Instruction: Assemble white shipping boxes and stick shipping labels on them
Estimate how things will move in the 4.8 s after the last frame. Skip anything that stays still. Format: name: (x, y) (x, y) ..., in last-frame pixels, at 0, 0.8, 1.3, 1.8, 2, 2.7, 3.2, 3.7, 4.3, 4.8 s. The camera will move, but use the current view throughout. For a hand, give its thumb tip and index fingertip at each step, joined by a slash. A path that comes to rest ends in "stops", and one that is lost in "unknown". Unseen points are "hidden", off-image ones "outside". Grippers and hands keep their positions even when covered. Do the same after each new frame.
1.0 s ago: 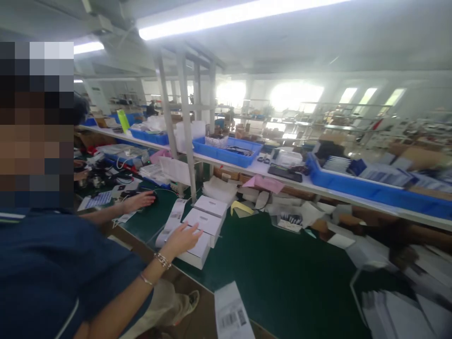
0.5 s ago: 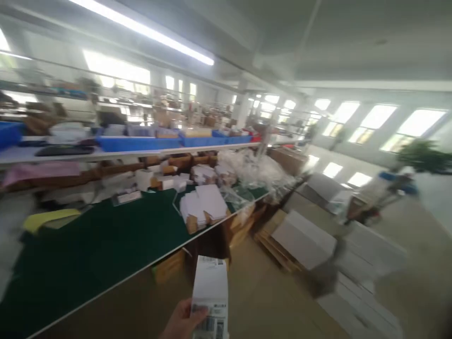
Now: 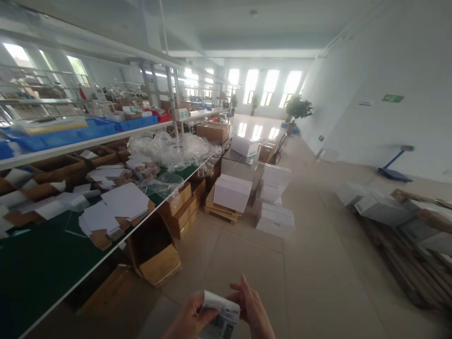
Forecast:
strip of shipping labels on backing paper: (219, 315) (235, 197) (243, 178) (230, 191) (228, 198) (227, 209) (229, 214) (226, 217) (219, 209) (219, 209)
left hand: (220, 310)/(221, 311) (233, 203)/(235, 209) (239, 180)/(240, 185) (230, 189)/(229, 192) (229, 195)/(228, 198) (228, 209)/(226, 213) (227, 211)/(226, 213) (223, 214)/(222, 215) (231, 205)/(230, 209) (230, 210)/(229, 211)
right hand: (243, 275)/(229, 287) (242, 197)/(240, 198) (246, 179)/(243, 182) (230, 191)/(230, 192) (228, 198)/(228, 199) unknown

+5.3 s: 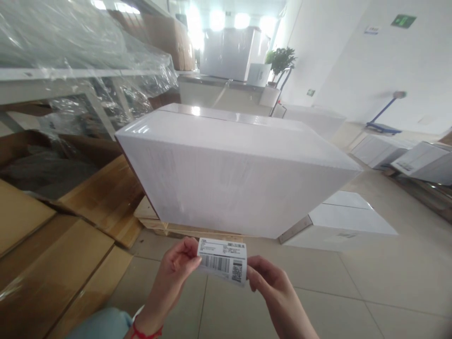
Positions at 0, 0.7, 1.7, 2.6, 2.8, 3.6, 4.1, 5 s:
single white barcode shipping label: (222, 263) (220, 251) (225, 246) (229, 202) (228, 201) (226, 197) stops
left hand: (200, 257)/(197, 258) (196, 250)/(194, 250) (205, 226)/(201, 234) (210, 183)/(206, 189) (209, 180)/(203, 187) (206, 175)/(201, 182) (208, 174)/(202, 182) (205, 173)/(197, 180)
right hand: (246, 265)/(242, 272) (245, 261)/(248, 272) (251, 240)/(252, 246) (257, 198)/(256, 207) (254, 195)/(253, 206) (251, 189)/(249, 200) stops

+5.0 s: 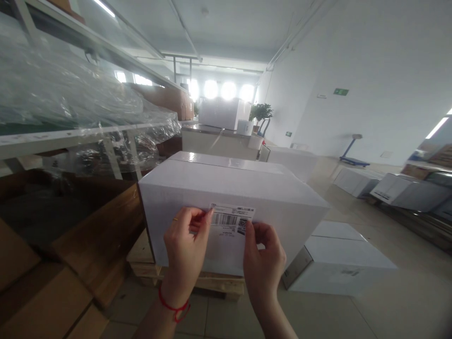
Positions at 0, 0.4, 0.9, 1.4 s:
left hand: (211, 212)/(205, 218) (246, 235)/(248, 214) (204, 222)/(207, 204) (222, 226)/(235, 213)

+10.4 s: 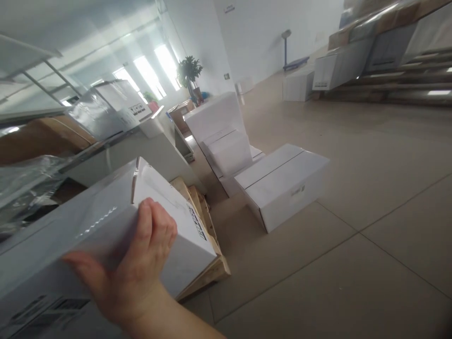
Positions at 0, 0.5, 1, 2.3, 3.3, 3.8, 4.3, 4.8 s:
large white shipping box: (106, 250) (91, 245) hidden (144, 237) stops
strip of shipping labels on backing paper: hidden hidden outside outside (201, 308) (200, 255) (186, 260) (189, 256)
single white barcode shipping label: (46, 317) (27, 306) hidden (45, 313) (45, 313) (45, 313) hidden hidden
right hand: (61, 258)/(141, 205) (92, 285)/(111, 239) outside outside outside/(155, 260) (111, 270)/(132, 253) (160, 225)/(158, 230) (166, 203)/(158, 216)

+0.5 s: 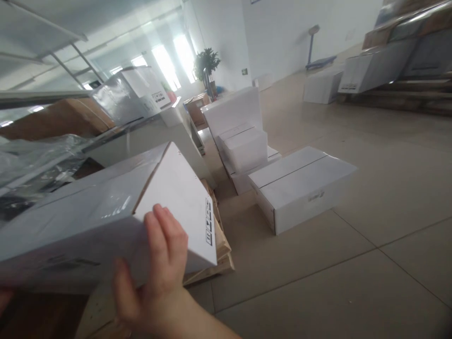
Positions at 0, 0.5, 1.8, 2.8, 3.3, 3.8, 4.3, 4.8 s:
large white shipping box: (117, 221) hidden (160, 220) stops
strip of shipping labels on backing paper: hidden outside (185, 330) (222, 297) (221, 246) (203, 249) (207, 245) (204, 240)
single white barcode shipping label: (69, 268) hidden (77, 277) (77, 277) (77, 277) hidden hidden hidden
right hand: (132, 258)/(153, 217) outside outside outside/(191, 243) (153, 246)/(169, 233) (193, 210)/(188, 215) (197, 189)/(186, 202) (194, 184)/(191, 196)

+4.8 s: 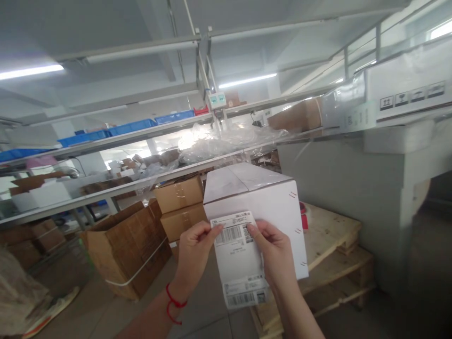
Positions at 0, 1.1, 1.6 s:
strip of shipping labels on backing paper: (239, 261) (233, 248) (234, 246)
left hand: (222, 225)/(217, 240) (222, 212)/(215, 195) (222, 211)/(216, 194)
right hand: (249, 225)/(247, 228) (243, 212)/(241, 221) (244, 211)/(241, 220)

